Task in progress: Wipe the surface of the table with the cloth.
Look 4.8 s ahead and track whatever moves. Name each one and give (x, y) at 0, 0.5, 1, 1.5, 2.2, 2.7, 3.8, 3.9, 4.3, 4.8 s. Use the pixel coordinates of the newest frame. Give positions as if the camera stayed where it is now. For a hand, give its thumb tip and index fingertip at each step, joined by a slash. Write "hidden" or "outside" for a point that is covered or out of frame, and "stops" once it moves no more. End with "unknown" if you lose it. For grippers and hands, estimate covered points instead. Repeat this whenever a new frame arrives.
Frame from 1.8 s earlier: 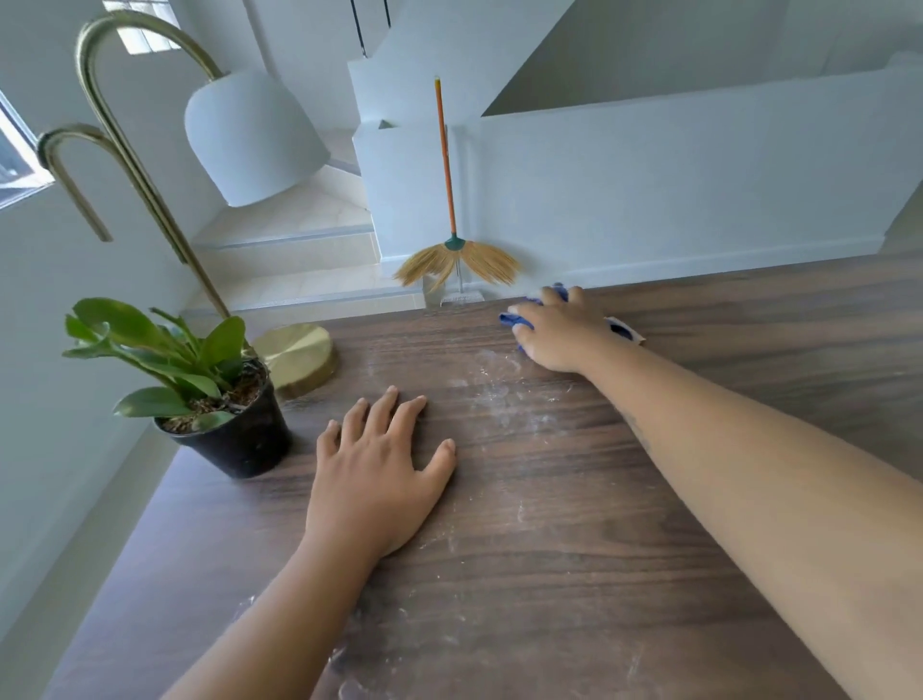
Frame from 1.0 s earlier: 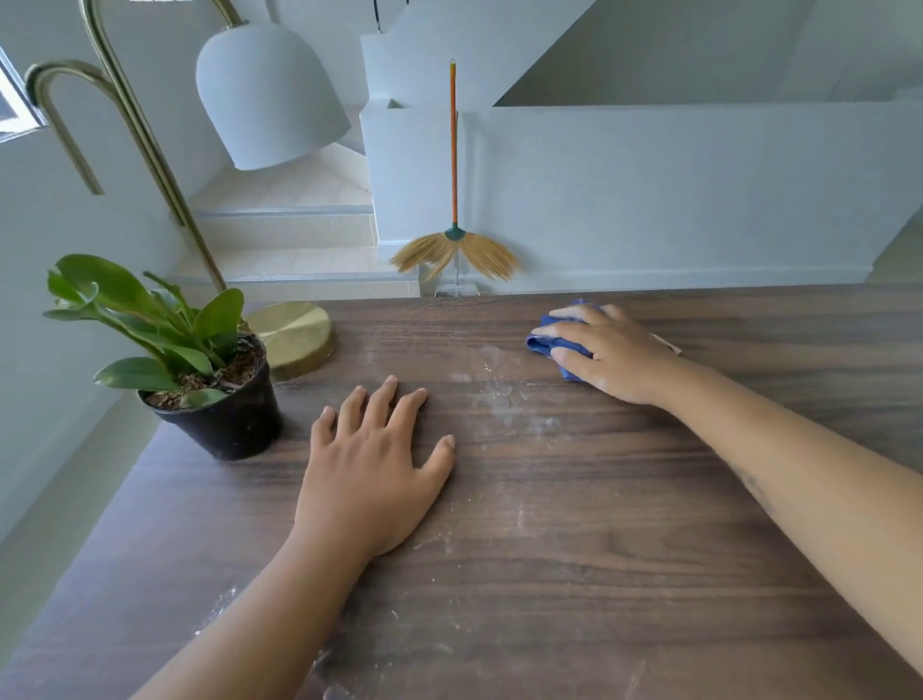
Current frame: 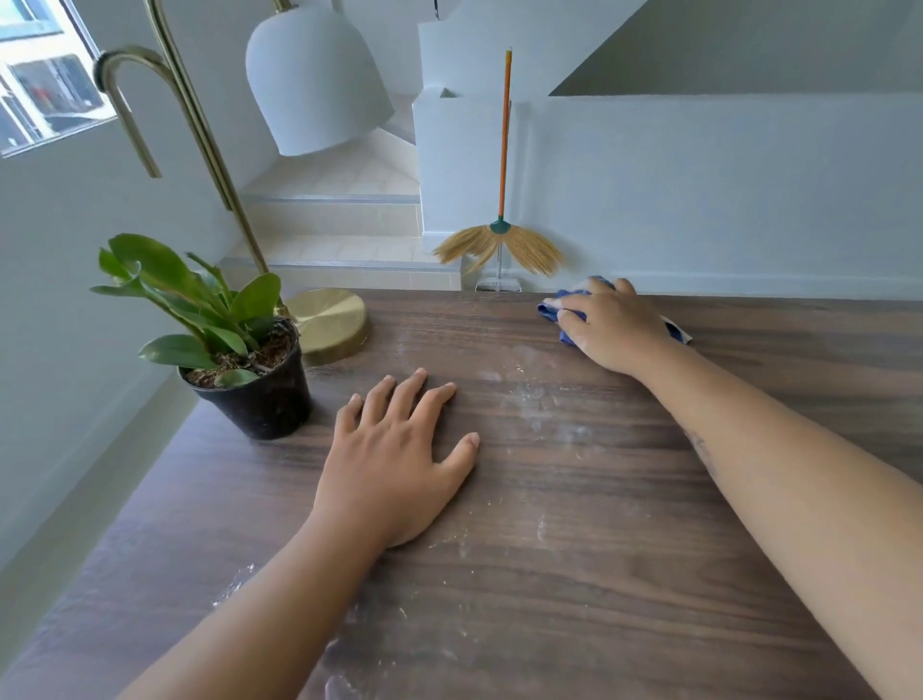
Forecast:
blue cloth: (591, 315) (533, 301) (618, 297) (589, 312) (532, 315) (487, 309) (559, 332) (553, 340) (597, 375) (623, 462)
left hand: (474, 430)/(452, 377) (475, 431)/(454, 379) (474, 431)/(452, 377) (475, 432)/(453, 374) (474, 434)/(449, 382) (432, 422)/(416, 365) (433, 422)/(415, 372) (432, 424)/(414, 374) stops
right hand: (570, 304)/(547, 299) (494, 298)/(485, 296) (575, 285)/(578, 286) (564, 305)/(557, 294) (482, 308)/(491, 283) (452, 307)/(441, 295) (537, 325)/(519, 318) (520, 333)/(503, 328) (562, 366)/(542, 363) (581, 466)/(562, 461)

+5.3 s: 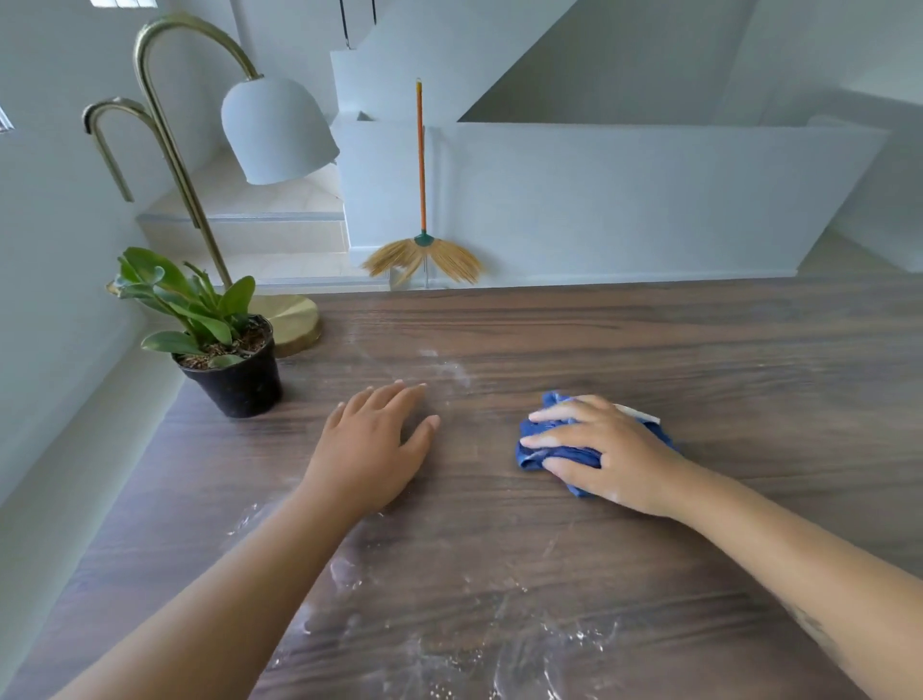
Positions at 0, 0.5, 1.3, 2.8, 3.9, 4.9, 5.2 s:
blue cloth: (574, 445) (588, 472) (533, 530) outside outside outside outside
left hand: (434, 414)/(425, 379) (440, 470)/(426, 419) (439, 471)/(426, 423) (325, 619)/(324, 550) (282, 612)/(275, 551) (280, 609)/(272, 557) (279, 614)/(270, 560)
right hand: (546, 458)/(522, 443) (576, 500)/(551, 453) (507, 554)/(473, 510) outside outside/(572, 661) outside outside

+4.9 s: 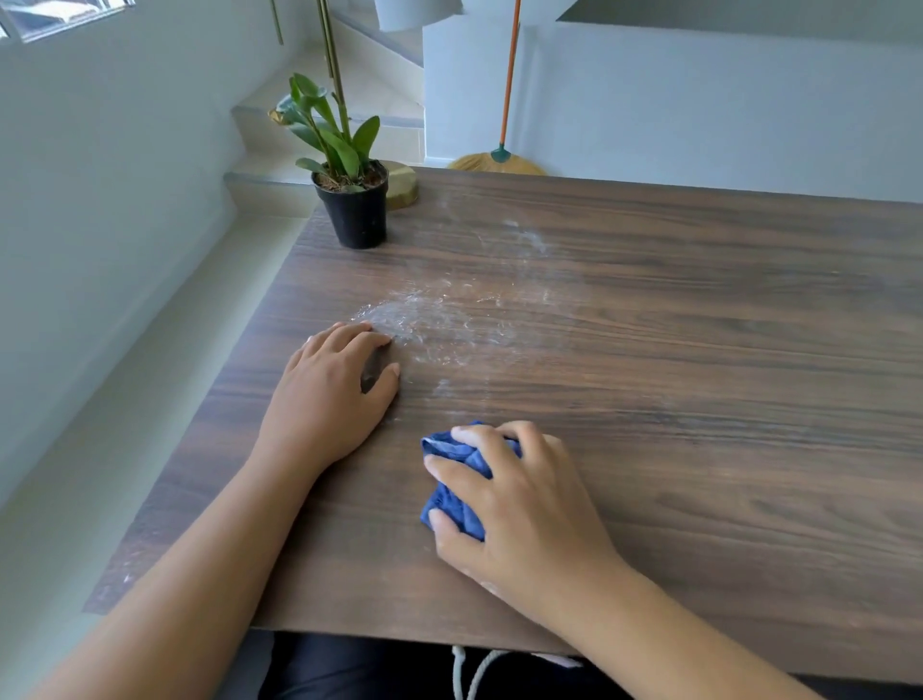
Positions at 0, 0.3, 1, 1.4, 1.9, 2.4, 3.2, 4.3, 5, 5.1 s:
blue cloth: (464, 488) (530, 526) (569, 467) (559, 386) (602, 321) (586, 285) (569, 254) (491, 229) (472, 214) (470, 212)
left hand: (392, 365)/(385, 337) (392, 368)/(384, 339) (387, 367)/(383, 340) (391, 367)/(385, 343) (395, 370)/(388, 346) (429, 293)/(419, 271) (433, 276)/(425, 255) (431, 280)/(423, 264) stops
right hand: (435, 512)/(435, 468) (505, 567)/(486, 515) (542, 489)/(528, 442) (534, 383)/(530, 361) (580, 304)/(581, 294) (564, 274)/(566, 266) (547, 241)/(548, 233) (463, 219)/(455, 214) (444, 199)/(441, 197) (444, 192)/(441, 191)

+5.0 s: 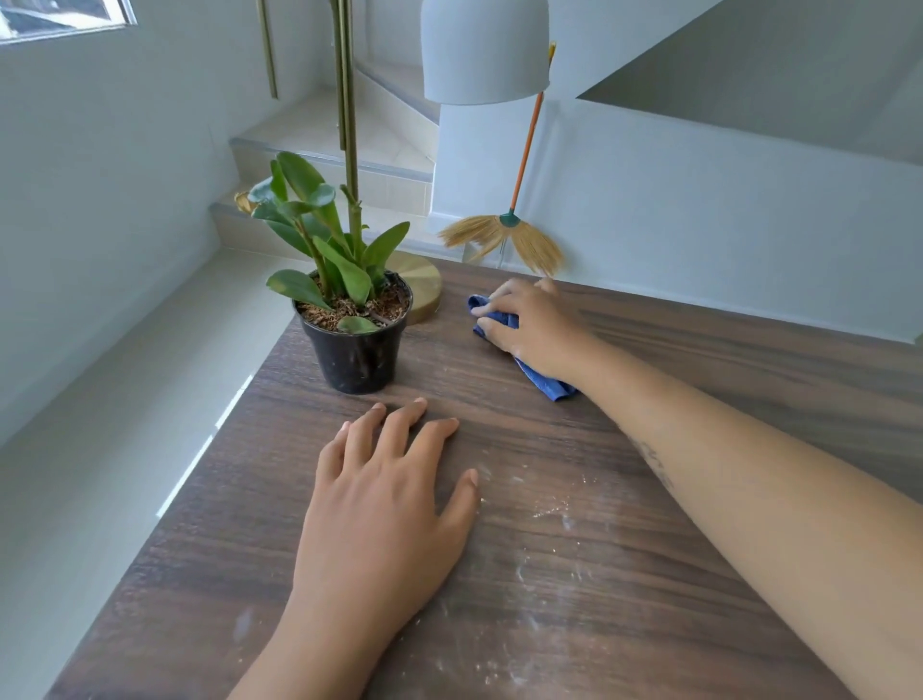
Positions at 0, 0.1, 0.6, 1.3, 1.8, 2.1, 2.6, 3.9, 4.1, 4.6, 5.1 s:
blue cloth: (512, 339) (508, 332) (513, 344) (535, 350) (515, 308) (482, 376) (587, 459) (535, 640) (630, 590) outside outside
left hand: (472, 475)/(449, 429) (471, 477)/(449, 430) (469, 479)/(449, 428) (470, 474)/(451, 426) (473, 472)/(451, 428) (461, 469)/(451, 420) (454, 459)/(453, 411) (348, 587)/(340, 496) (347, 582)/(341, 496) (346, 578)/(341, 499) (333, 565)/(338, 501)
right hand: (477, 317)/(471, 310) (477, 305)/(471, 299) (479, 316)/(469, 310) (511, 349)/(497, 325) (494, 295)/(489, 285) (460, 365)/(440, 353) (570, 446)/(560, 428) (485, 655)/(453, 588) (585, 589)/(556, 536) outside outside/(431, 669)

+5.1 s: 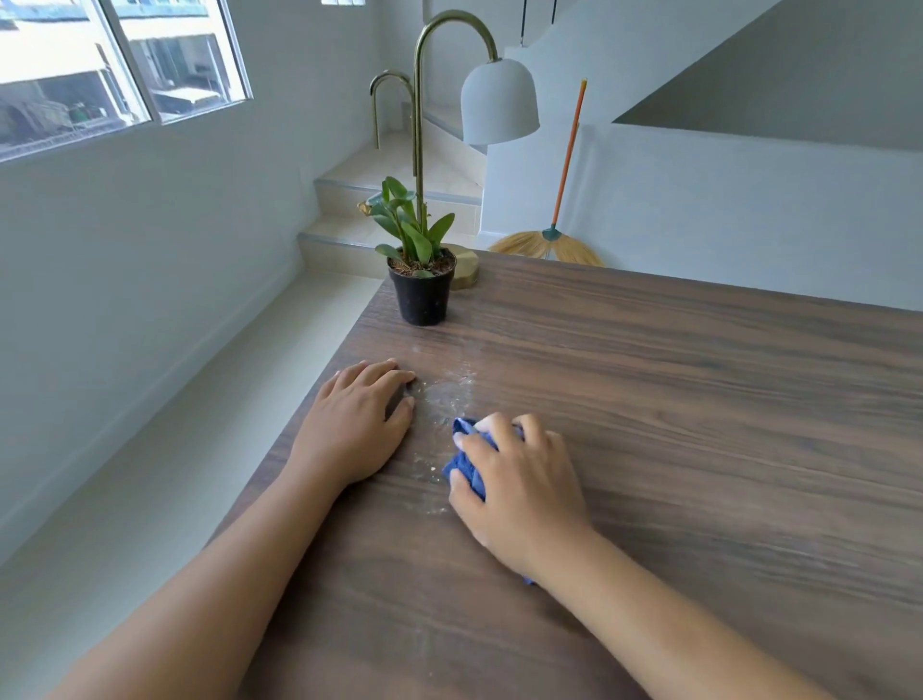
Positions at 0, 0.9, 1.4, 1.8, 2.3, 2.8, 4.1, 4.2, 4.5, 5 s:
blue cloth: (479, 466) (487, 476) (503, 388) (521, 392) (542, 327) (514, 344) (473, 418) (436, 408) (404, 462) (384, 411)
left hand: (411, 395)/(412, 371) (396, 394)/(412, 369) (411, 393)/(414, 369) (508, 378)/(498, 333) (468, 226)/(467, 227) (555, 194)/(566, 179) (530, 445)/(520, 411) (485, 429)/(472, 395) (457, 485)/(445, 445) (444, 419)/(421, 384)
right hand: (457, 470)/(464, 445) (472, 494)/(449, 471) (507, 357)/(496, 327) (562, 376)/(557, 376) (626, 299)/(617, 317) (653, 337)/(645, 336) (616, 411)/(618, 384) (591, 416)/(592, 379) (567, 407)/(581, 372) (567, 407)/(582, 372)

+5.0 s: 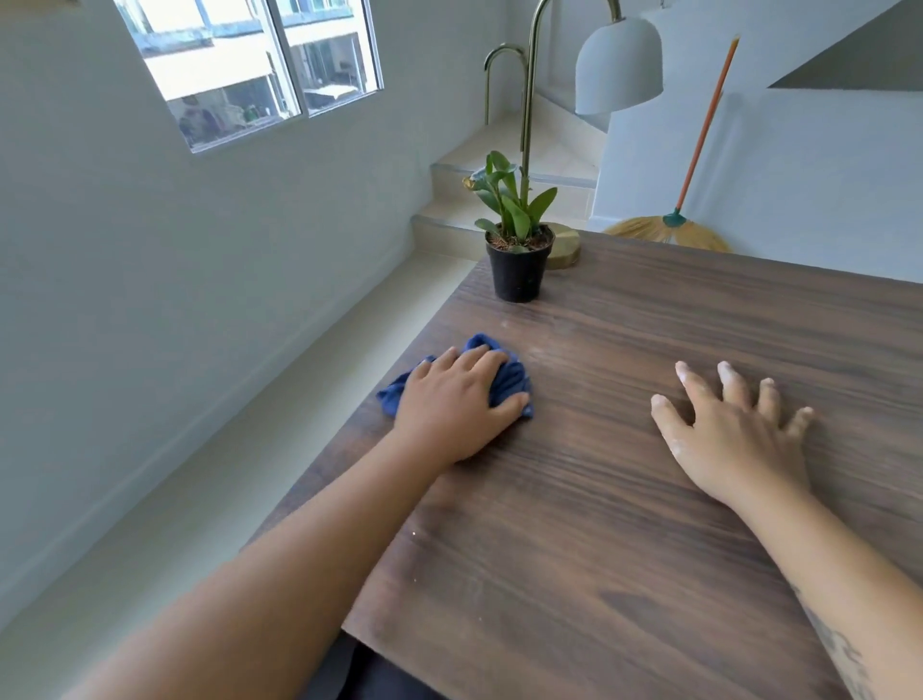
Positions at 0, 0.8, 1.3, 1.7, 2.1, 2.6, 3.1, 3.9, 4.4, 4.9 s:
blue cloth: (469, 378) (518, 368) (556, 411) (514, 389) (544, 345) (475, 353) (499, 366) (424, 411) (345, 489) (480, 415)
left hand: (525, 393)/(507, 358) (479, 377)/(506, 322) (590, 426)/(589, 361) (545, 383)/(552, 336) (585, 319)/(577, 322) (497, 333)/(496, 334) (535, 361)/(528, 352) (471, 399)/(458, 370) (393, 493)/(383, 453) (523, 410)/(514, 390)

